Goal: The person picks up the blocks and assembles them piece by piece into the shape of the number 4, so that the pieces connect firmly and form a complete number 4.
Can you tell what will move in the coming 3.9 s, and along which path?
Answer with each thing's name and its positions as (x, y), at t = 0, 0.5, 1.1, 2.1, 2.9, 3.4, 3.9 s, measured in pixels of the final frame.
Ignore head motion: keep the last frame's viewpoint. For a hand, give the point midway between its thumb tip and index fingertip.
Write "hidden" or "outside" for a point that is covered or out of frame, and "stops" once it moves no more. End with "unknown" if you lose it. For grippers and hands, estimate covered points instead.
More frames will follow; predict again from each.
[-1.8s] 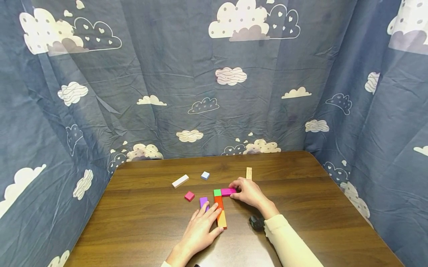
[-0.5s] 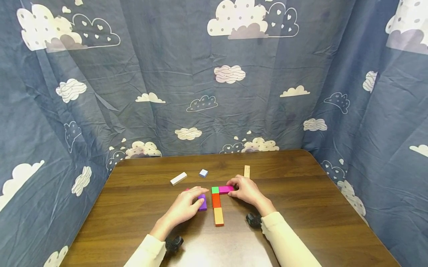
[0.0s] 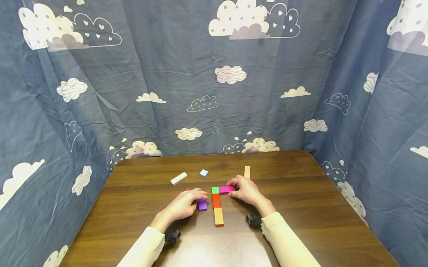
purple rectangular block: (203, 204) (204, 204) (204, 204) (201, 193) (203, 191) stops
left hand: (208, 200) (211, 202) (211, 203) (208, 193) (210, 191) stops

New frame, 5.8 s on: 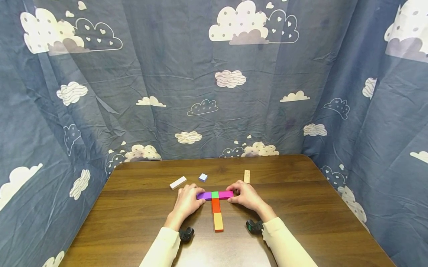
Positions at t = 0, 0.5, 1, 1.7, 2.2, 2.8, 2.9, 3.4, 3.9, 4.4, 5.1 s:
right hand: (233, 195) (236, 189) (246, 175) (252, 173) (251, 174) (250, 175) (250, 175) (250, 176) (250, 176) (249, 174) (246, 173)

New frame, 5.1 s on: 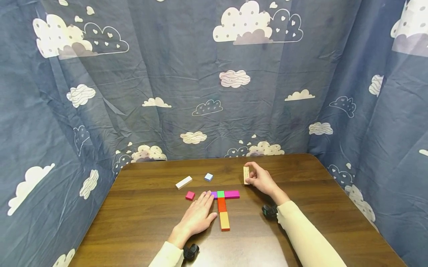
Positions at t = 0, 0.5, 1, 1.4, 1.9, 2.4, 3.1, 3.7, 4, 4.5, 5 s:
long pale wooden block: (246, 175) (239, 174) (230, 175) (225, 176) (221, 179) (219, 181) stops
right hand: (251, 173) (244, 171) (235, 172) (231, 173) (226, 176) (225, 178) stops

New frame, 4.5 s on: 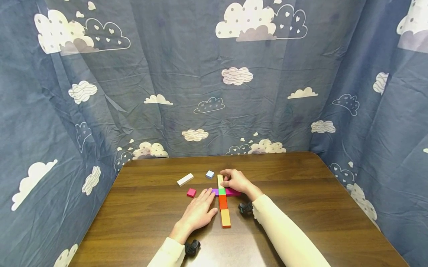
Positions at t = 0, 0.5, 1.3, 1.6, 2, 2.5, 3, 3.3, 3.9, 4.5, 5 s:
small pink-red square block: (191, 193) (191, 193) (193, 193) (192, 193) (191, 193) (192, 193) (192, 193) (193, 192) (197, 193) stops
right hand: (226, 178) (226, 177) (234, 179) (236, 182) (236, 185) (237, 186) (237, 186) (236, 187) (236, 186) (237, 187) (237, 191)

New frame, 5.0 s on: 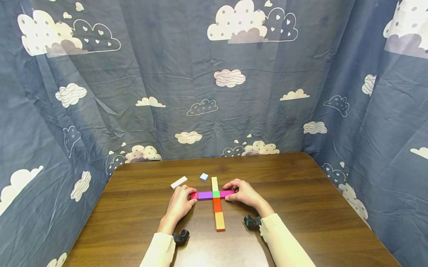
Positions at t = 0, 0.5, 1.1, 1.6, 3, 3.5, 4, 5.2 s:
left hand: (203, 195) (204, 196) (204, 195) (203, 195) (203, 195) (198, 188) (189, 181) (186, 182)

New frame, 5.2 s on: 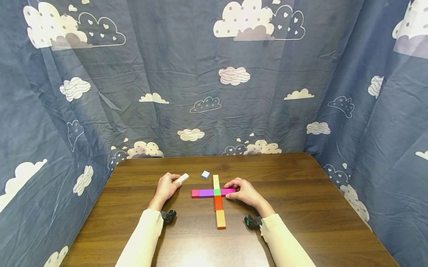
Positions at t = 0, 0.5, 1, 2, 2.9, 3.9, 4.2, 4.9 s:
long white block: (181, 179) (182, 180) (182, 180) (191, 182) (194, 182) stops
left hand: (188, 179) (189, 180) (189, 179) (195, 181) (198, 183) stops

